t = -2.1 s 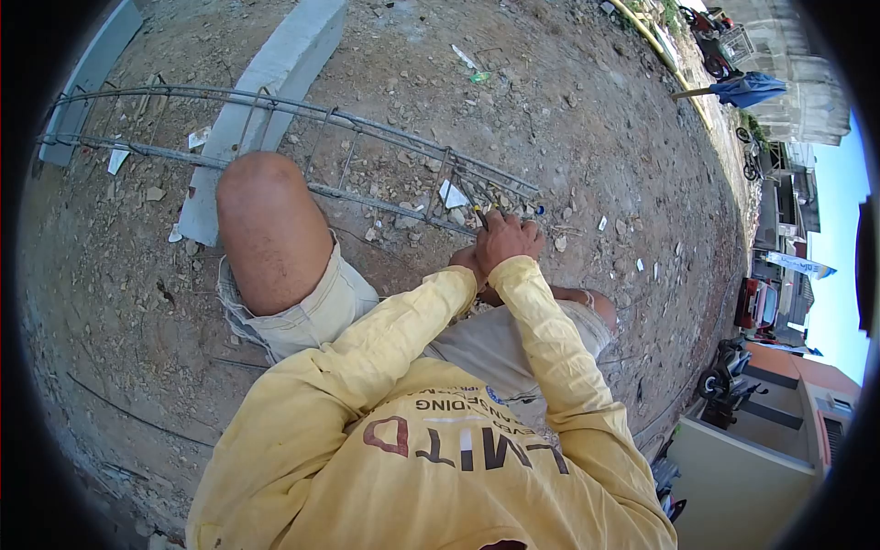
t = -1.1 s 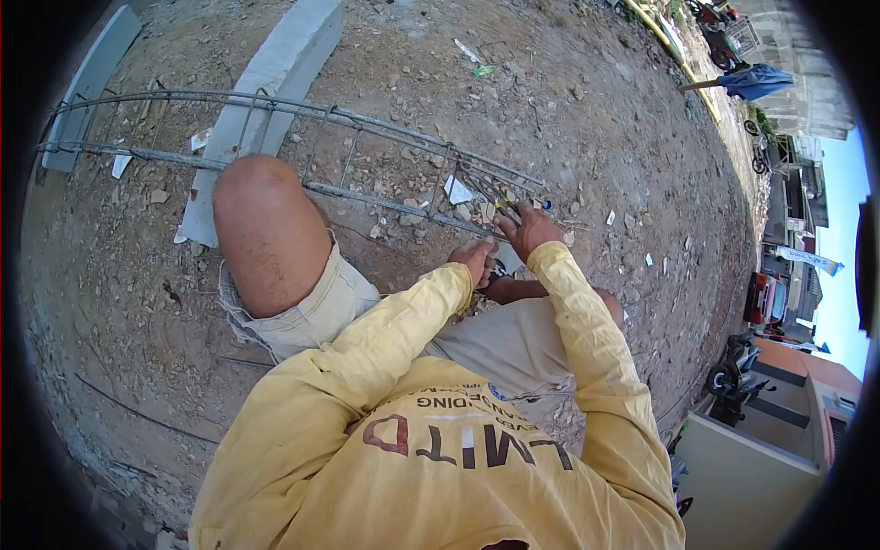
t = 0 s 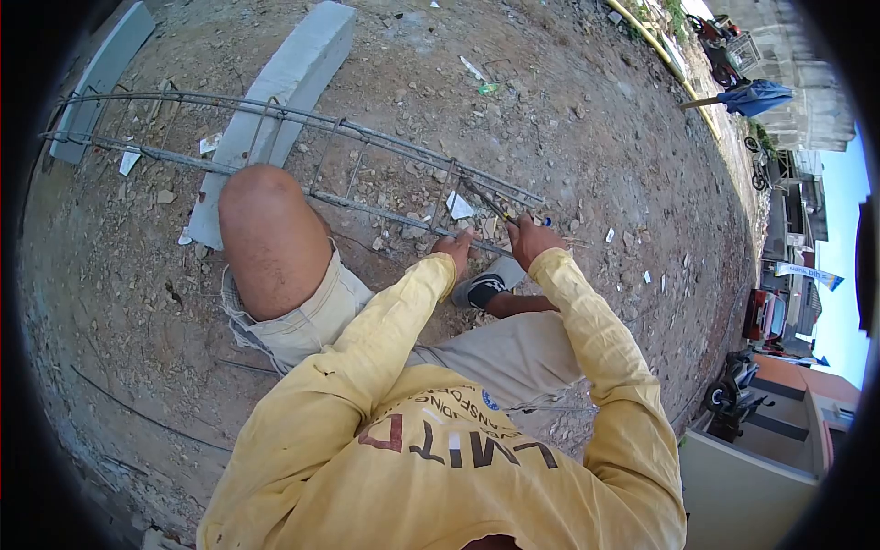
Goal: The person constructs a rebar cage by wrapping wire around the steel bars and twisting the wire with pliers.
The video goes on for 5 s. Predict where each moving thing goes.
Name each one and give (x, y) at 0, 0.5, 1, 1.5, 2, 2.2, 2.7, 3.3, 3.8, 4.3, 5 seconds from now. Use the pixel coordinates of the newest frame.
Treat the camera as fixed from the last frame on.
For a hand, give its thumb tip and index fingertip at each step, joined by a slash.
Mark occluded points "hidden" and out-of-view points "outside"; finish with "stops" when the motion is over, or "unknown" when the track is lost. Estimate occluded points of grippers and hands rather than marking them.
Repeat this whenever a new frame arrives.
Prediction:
left hand: (472, 228)/(474, 243) (473, 230)/(469, 246) (475, 230)/(466, 255) (474, 231)/(464, 254) (474, 231)/(465, 256) (476, 228)/(466, 258) (474, 234)/(466, 257) (484, 253)/(470, 246) (519, 282)/(512, 272) (487, 259)/(478, 255) (491, 264)/(486, 262)
right hand: (510, 228)/(523, 231) (506, 241)/(523, 221) (503, 242)/(514, 231) (499, 245)/(510, 231) (509, 232)/(520, 207) (511, 230)/(523, 207) (506, 219)/(497, 240) (508, 238)/(523, 208) (512, 232)/(521, 209) (504, 224)/(516, 230) (511, 236)/(527, 204)

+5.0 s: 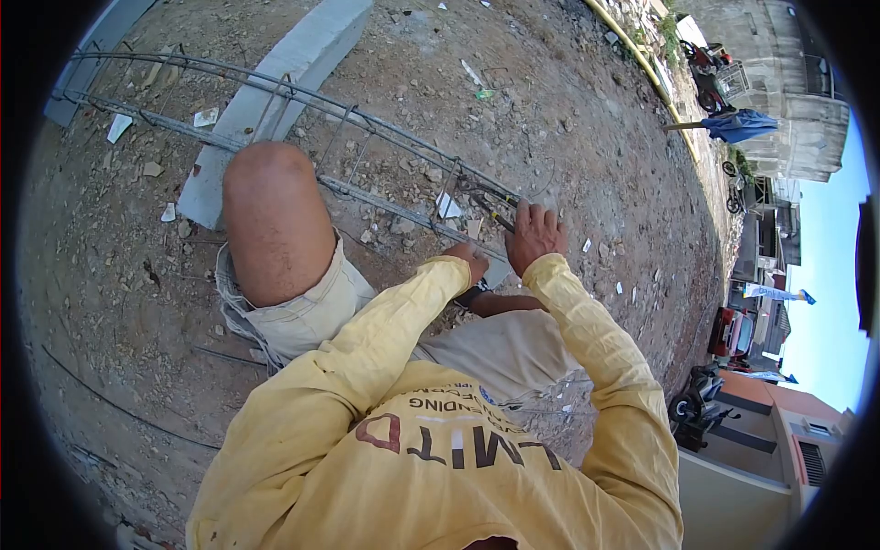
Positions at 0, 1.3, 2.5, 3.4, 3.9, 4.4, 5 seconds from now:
dark pliers with yellow bands: (495, 208) (484, 188) (494, 209) (494, 209) (486, 210) (488, 219) (479, 218)
piece of thin tie wire: (439, 209) (471, 213) (503, 246) (508, 263) (500, 262) (505, 271) (530, 296)
left hand: (485, 263)/(478, 261) (508, 257)/(499, 220) (530, 275)/(537, 285) (541, 295)/(547, 299) (542, 298)/(543, 308) (542, 289)/(542, 312) (541, 294)/(534, 317)
right hand: (509, 237)/(527, 208) (498, 192)/(513, 206) (497, 241)/(520, 219) (503, 227)/(517, 206) (484, 230)/(507, 229) (489, 242)/(497, 242) (474, 243)/(482, 247)

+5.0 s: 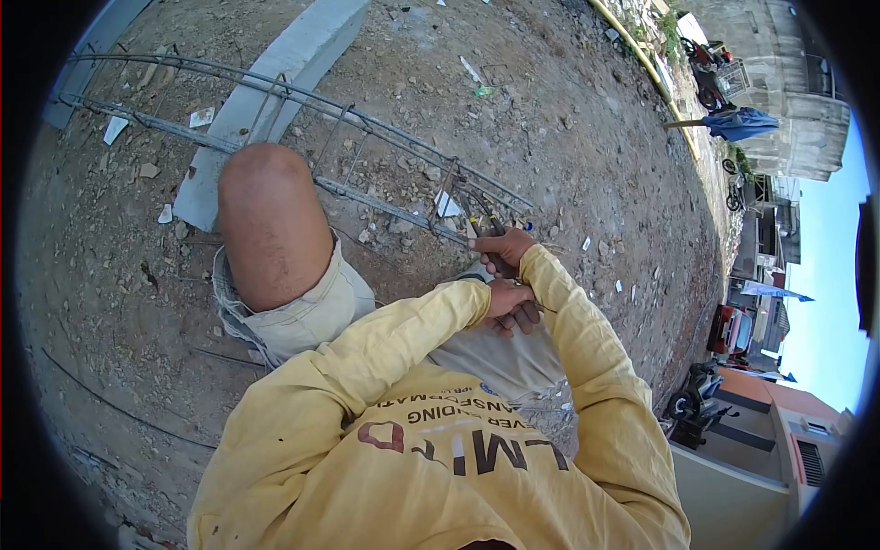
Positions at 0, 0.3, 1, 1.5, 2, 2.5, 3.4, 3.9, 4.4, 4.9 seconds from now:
dark pliers with yellow bands: (478, 219) (484, 213) (485, 215) (485, 215) (483, 220) (483, 245) (518, 139) (483, 177) (456, 173) (470, 164)
piece of thin tie wire: (529, 298) (520, 290) (496, 270) (529, 309) (524, 310) (519, 311) (512, 231) (506, 178) (517, 149) (506, 134)
left hand: (540, 297)/(533, 319) (535, 300)/(530, 326) (553, 307)/(539, 326) (553, 316)/(538, 328) (539, 325)/(528, 334) (540, 332)/(518, 339) (563, 129)/(543, 119) (502, 163)/(501, 155) (474, 156)/(481, 146) (461, 115)/(480, 115)
right hand: (473, 244)/(481, 248) (492, 239)/(513, 212) (489, 234)/(497, 239) (478, 238)/(494, 248) (485, 239)/(510, 225) (499, 240)/(486, 245) (523, 208)/(514, 177) (520, 204)/(509, 192) (542, 176)/(538, 168) (509, 196)/(507, 195)

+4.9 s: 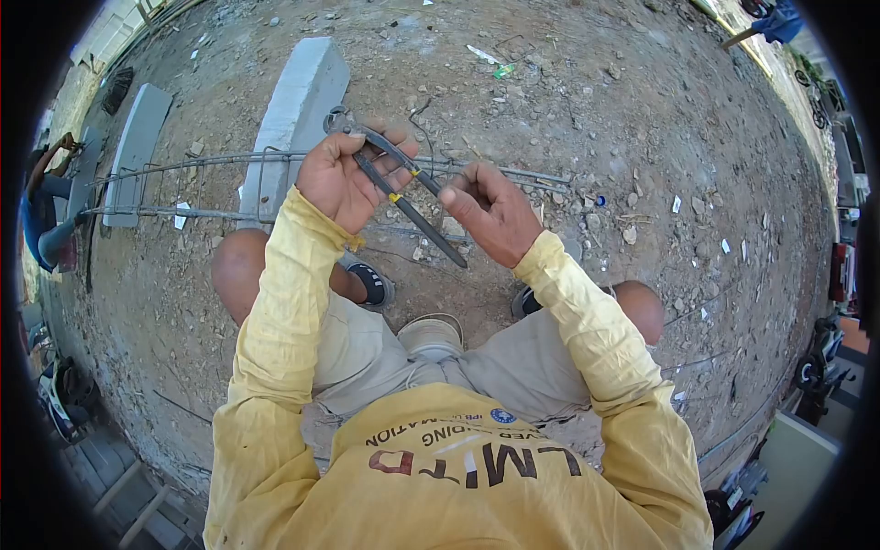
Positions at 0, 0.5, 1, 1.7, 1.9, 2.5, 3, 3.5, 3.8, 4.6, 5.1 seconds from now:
dark pliers with yellow bands: (392, 181) (546, 115) (605, 95) (567, 127) (549, 146) (472, 190) (441, 192) (436, 208) (488, 257) (367, 218) (178, 117)
piece of thin tie wire: (424, 131) (581, 113) (619, 76) (581, 110) (563, 132) hidden hidden hidden hidden (387, 203) (173, 115)
white plastic bucket: (432, 334) (432, 334) (433, 333) (435, 357) (435, 364) (456, 445) (350, 450) (320, 482) (279, 453) (198, 375) (193, 340)
left hand: (355, 140)/(383, 126) (457, 211)/(463, 205) (468, 339)/(468, 319) (454, 341)/(457, 339) (450, 336)/(456, 339) (474, 380)/(479, 385) (347, 404)/(369, 405) (318, 453)/(331, 451) (264, 443)/(280, 439) (188, 378)/(201, 380) (179, 346)/(187, 349)
right hand: (445, 200)/(463, 195) (530, 134)/(513, 148) (616, 103)/(592, 102) (562, 132)/(555, 143) (535, 154)/(535, 166) (459, 194)/(464, 220) (418, 211)/(414, 244) (410, 224)/(403, 251) (464, 273)/(456, 290) (354, 225)/(341, 241) (180, 126)/(176, 141)

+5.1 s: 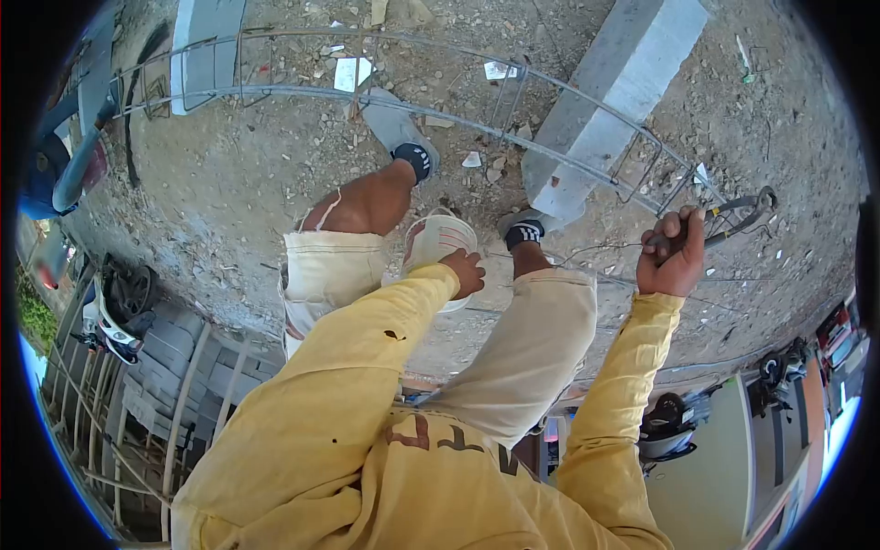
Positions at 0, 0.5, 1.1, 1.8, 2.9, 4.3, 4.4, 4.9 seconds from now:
dark pliers with yellow bands: (720, 220) (688, 230) (722, 249) (707, 369) (516, 312) (441, 328) (441, 313) (393, 246)
piece of thin tie wire: (729, 234) (690, 246) (711, 303) (729, 383) (549, 236) hidden hidden hidden
white plastic bucket: (440, 258) (467, 283) (437, 219) (446, 209) (436, 210) stops
left hand: (465, 290)/(469, 287) (486, 323)/(487, 321) (462, 257)/(463, 254) (462, 257)/(465, 251) (547, 189)/(545, 192) (451, 168)/(470, 180) (452, 154)/(465, 165) (403, 117)/(418, 127)
right hand: (706, 210)/(688, 214) (679, 221)/(665, 220) (711, 240)/(695, 234) (692, 339)/(679, 325) (538, 267)/(546, 227) (606, 188)/(607, 182) (604, 186)/(604, 181) (559, 189)/(568, 174)

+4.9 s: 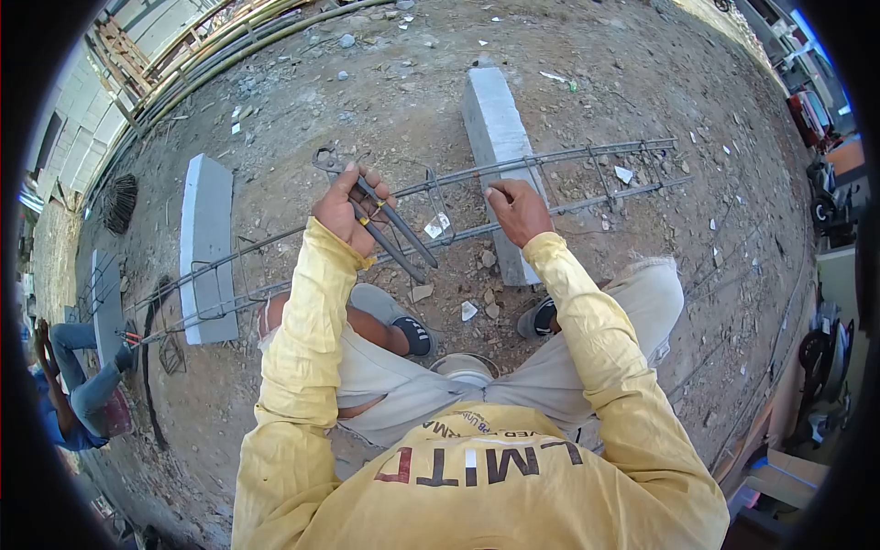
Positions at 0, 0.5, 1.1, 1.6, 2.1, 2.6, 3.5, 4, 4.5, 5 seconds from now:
dark pliers with yellow bands: (371, 214) (277, 218) (286, 207) (367, 232) (437, 266) (483, 258) (544, 262) stops
piece of thin tie wire: hidden hidden hidden hidden hidden (467, 251) (420, 182) (435, 240) stops
left hand: (352, 166)/(363, 172) (240, 189)/(253, 189) (245, 182)/(258, 182) (344, 194)/(362, 205) (426, 239)/(429, 240) (469, 241)/(466, 245) (430, 192)/(428, 196) (433, 233)/(409, 243) (426, 236)/(403, 246) (428, 237)/(412, 249)
right hand: (492, 193)/(494, 189) (426, 228)/(431, 227) (417, 231)/(425, 229) (409, 208)/(412, 205) (437, 293)/(449, 260) (483, 275)/(484, 264) (467, 229)/(464, 220) (497, 255)/(490, 258) (490, 261)/(489, 268) (480, 272)/(481, 281)

